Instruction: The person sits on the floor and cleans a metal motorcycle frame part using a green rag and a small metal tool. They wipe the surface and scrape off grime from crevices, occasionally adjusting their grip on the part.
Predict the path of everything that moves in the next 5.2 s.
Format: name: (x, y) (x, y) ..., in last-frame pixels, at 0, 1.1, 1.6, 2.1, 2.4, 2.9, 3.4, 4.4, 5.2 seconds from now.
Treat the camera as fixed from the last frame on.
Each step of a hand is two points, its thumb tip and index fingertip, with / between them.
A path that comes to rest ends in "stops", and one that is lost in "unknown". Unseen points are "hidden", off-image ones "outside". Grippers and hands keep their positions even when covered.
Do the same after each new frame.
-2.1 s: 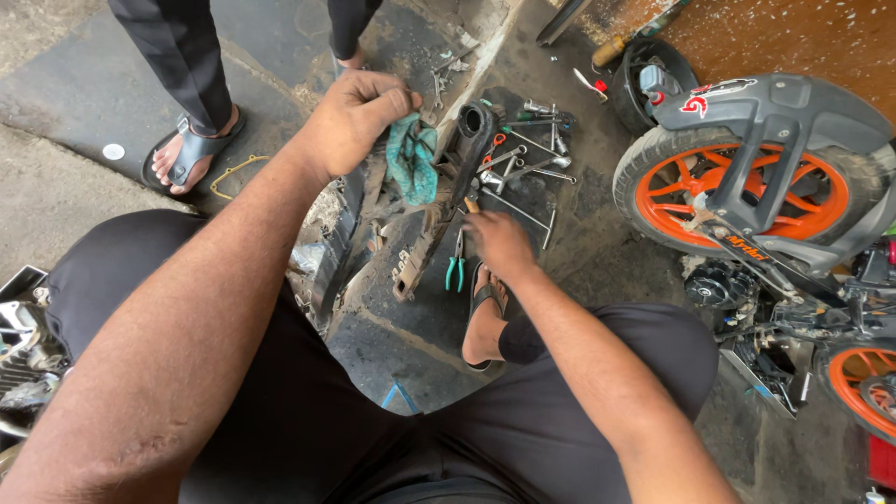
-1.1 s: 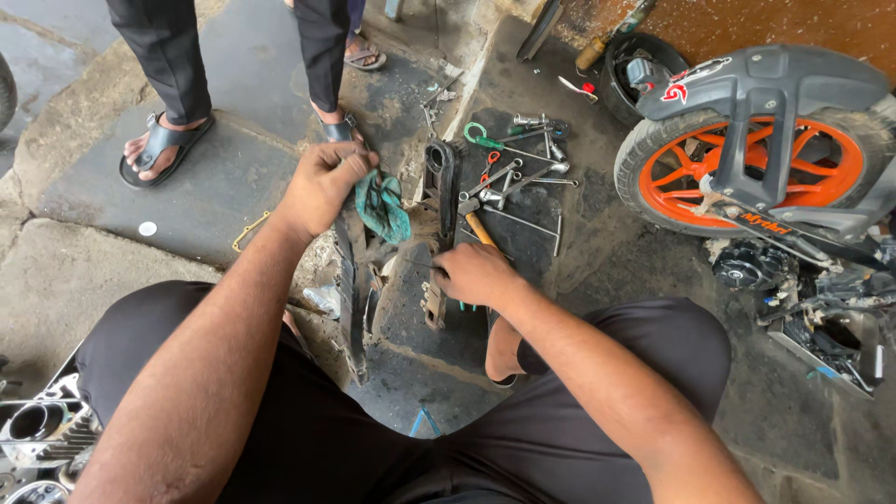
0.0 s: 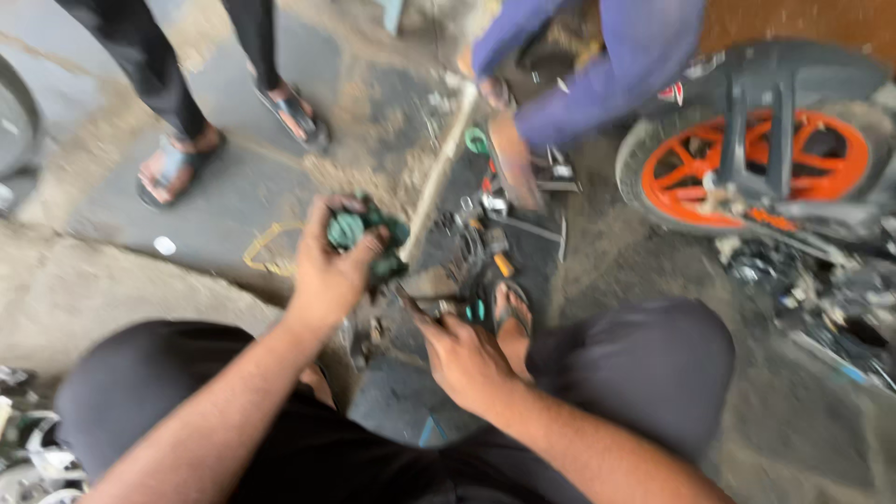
grimy metal motorcycle swingarm: (417, 280) (407, 285) (406, 285) (405, 277) (402, 287) (399, 282) (402, 276) (393, 279) (395, 281)
green rag: (368, 235) (360, 257) (361, 267) (357, 264) (357, 260) (359, 261) (353, 258) (358, 238) (354, 237)
small flat metal scraper blade: (409, 301) (434, 290) (427, 275) (398, 297) (408, 305) (426, 285) (415, 287) (402, 296) (408, 290)
left hand: (372, 236)/(362, 222) (372, 266)/(360, 247) (372, 274)/(360, 262) (367, 269)/(353, 256) (369, 270)/(352, 249) (372, 266)/(354, 248) (368, 261)/(349, 252) (355, 235)/(345, 235) (346, 230)/(335, 230)
right hand: (430, 342)/(413, 308) (443, 321)/(432, 286) (438, 315)/(424, 278) (423, 318)/(404, 280) (426, 314)/(408, 283) (436, 318)/(422, 284) (440, 310)/(425, 274) (432, 323)/(420, 295) (434, 316)/(421, 289)

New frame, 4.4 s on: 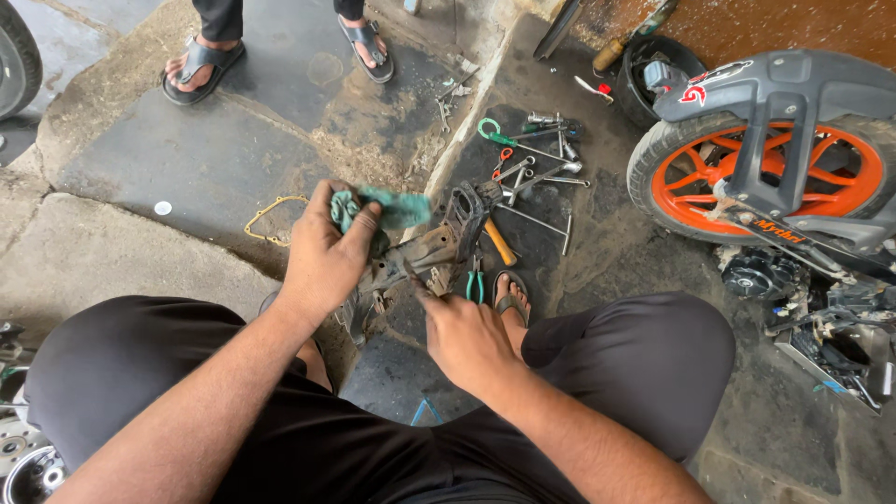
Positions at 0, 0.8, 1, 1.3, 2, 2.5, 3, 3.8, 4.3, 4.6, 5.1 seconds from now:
small flat metal scraper blade: (413, 277) (420, 271) (449, 245) (443, 253) (425, 275) (426, 272) (440, 260) (436, 255) (409, 281) (428, 277) (434, 279)
right hand: (442, 306)/(430, 278) (445, 299)/(432, 271) (457, 287)/(446, 257) (450, 285)/(439, 248) (448, 301)/(432, 278) (451, 298)/(437, 274) (458, 283)/(449, 248) (447, 293)/(429, 251) (440, 310)/(419, 274) (449, 302)/(433, 276) (447, 297)/(437, 272)

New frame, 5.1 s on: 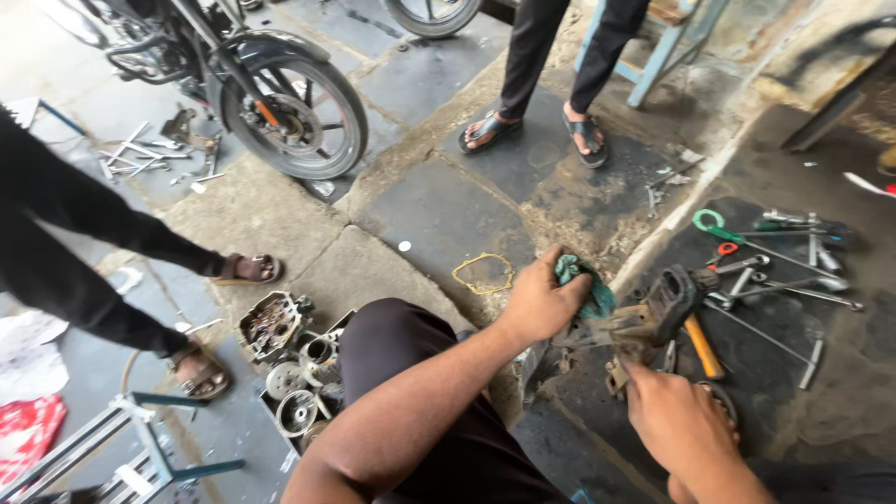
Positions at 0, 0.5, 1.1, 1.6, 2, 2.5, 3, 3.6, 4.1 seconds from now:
grimy metal motorcycle swingarm: (613, 330) (604, 327) (606, 328) (608, 326) (605, 313) (644, 327) (650, 332) (655, 311) (658, 317)
green rag: (585, 283) (582, 281) (580, 285) (582, 284) (583, 274) (641, 283) (691, 270) (671, 255) (672, 265)
small flat metal scraper blade: (623, 357) (640, 318) (623, 343) (647, 323) (651, 341) (697, 327) (718, 321) (715, 293) (707, 298)
left hand: (585, 279)/(576, 267) (584, 275)/(572, 265) (584, 280)/(572, 272) (585, 278)/(574, 271) (586, 258)/(584, 259) (634, 248)/(618, 253) (688, 237)/(666, 238) (666, 217)/(647, 226) (670, 228)/(657, 233)
right hand: (635, 379)/(627, 350) (640, 361)/(633, 322) (642, 374)/(634, 331) (655, 360)/(651, 333) (665, 385)/(665, 340) (704, 382)/(710, 333) (700, 376)/(724, 323) (721, 338)/(718, 297) (709, 357)/(710, 309)

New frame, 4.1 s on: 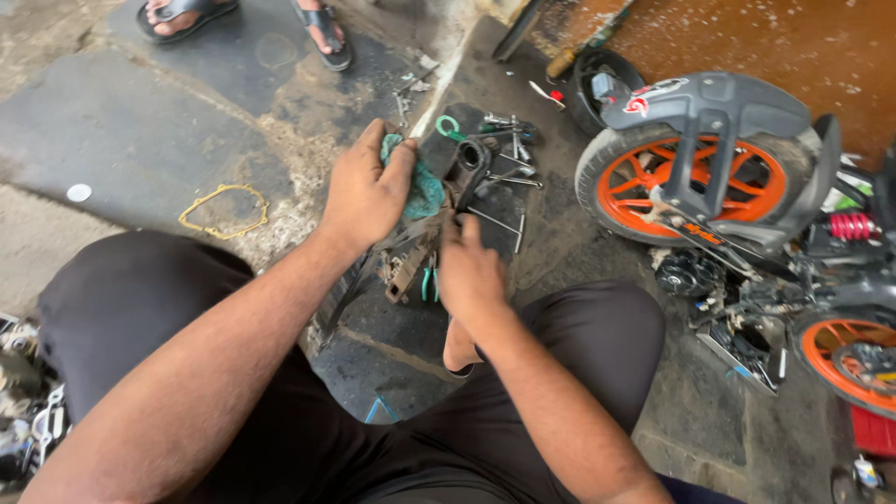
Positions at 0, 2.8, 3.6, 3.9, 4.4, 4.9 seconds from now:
grimy metal motorcycle swingarm: (412, 235) (380, 226) (366, 255) (365, 256) (365, 250) (376, 254)
green rag: (416, 181) (309, 231) (322, 207) (321, 209) (322, 211) (335, 182)
small flat metal scraper blade: (449, 204) hidden (380, 264) (384, 263) (395, 257) (415, 234)
left hand: (408, 143)/(397, 149) (307, 176)/(307, 173) (313, 200)/(297, 199) (312, 202)/(295, 202) (322, 202)/(313, 194) (346, 191)/(334, 165)
right hand: (457, 256)/(453, 214) (400, 281)/(395, 234) (401, 304)/(391, 268) (405, 304)/(395, 272) (411, 292)/(409, 278) (426, 250)/(423, 220)

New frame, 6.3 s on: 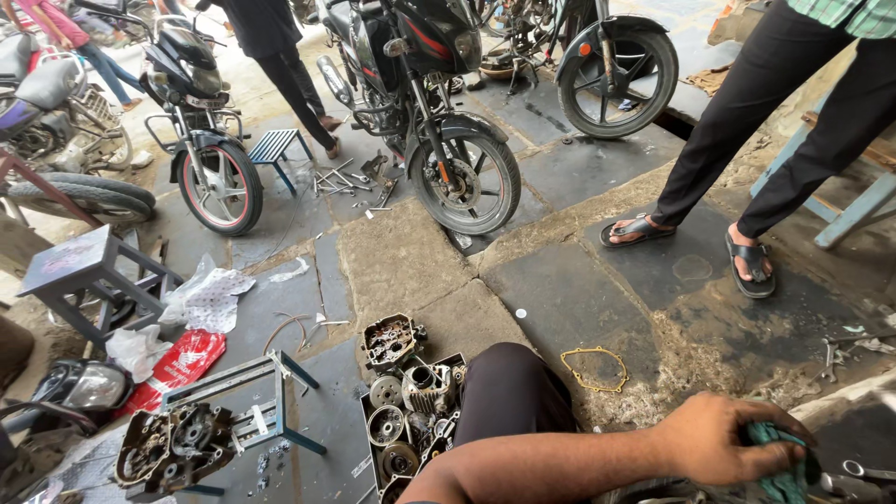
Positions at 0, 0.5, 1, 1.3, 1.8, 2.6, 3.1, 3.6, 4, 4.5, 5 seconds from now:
grimy metal motorcycle swingarm: (812, 490) (766, 486) outside outside (765, 493) (741, 487) (770, 486) (791, 478) (792, 472) (722, 477) (617, 493)
green rag: (778, 459) (746, 412) (752, 421) (761, 436) (814, 429) (711, 437) (743, 443) (762, 428) (766, 420) (691, 398) (593, 400)
small flat metal scraper blade: hidden (861, 456) (861, 491) outside outside outside outside outside outside outside outside
left hand: (783, 461)/(786, 441) (748, 385)/(747, 377) (750, 385)/(749, 372) (771, 417)/(772, 407) (831, 396)/(820, 396) (708, 406)/(689, 403) (752, 425)/(727, 414) (778, 398)/(751, 396) (777, 382)/(755, 382) (698, 368)/(684, 372) (587, 356)/(582, 362)
right hand: (835, 456)/(842, 439) (870, 488)/(876, 475) outside outside outside outside outside outside outside outside outside

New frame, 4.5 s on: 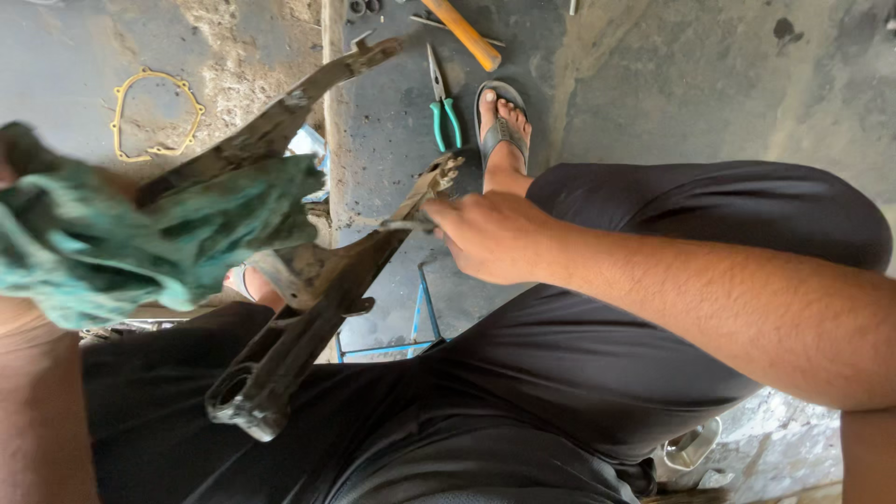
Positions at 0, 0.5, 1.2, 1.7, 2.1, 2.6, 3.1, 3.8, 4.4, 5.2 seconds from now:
green rag: (140, 238) (155, 252) (153, 229) (152, 219) (153, 217) (153, 214) (157, 216) (151, 214) (148, 214) (141, 209)
small flat metal scraper blade: (405, 225) (390, 251) (400, 243) (390, 255) (414, 230) (413, 232) (410, 225) (412, 225) (404, 225) (400, 234)
left hand: (66, 199)/(72, 220) (50, 237)/(64, 246) (39, 204)/(63, 207) (28, 215)/(58, 213) (28, 210)/(60, 205) (22, 212)/(62, 204) (24, 213)/(60, 208) (20, 214)/(51, 218) (14, 210)/(42, 222) (1, 200)/(25, 225)
right hand: (450, 237)/(441, 212) (402, 263)/(404, 280) (407, 262)/(406, 281) (400, 261)/(402, 275) (420, 243)/(417, 262) (420, 245)/(417, 265) (420, 242)/(419, 264) (417, 235)/(418, 254) (412, 238)/(413, 253) (410, 251)/(410, 271)

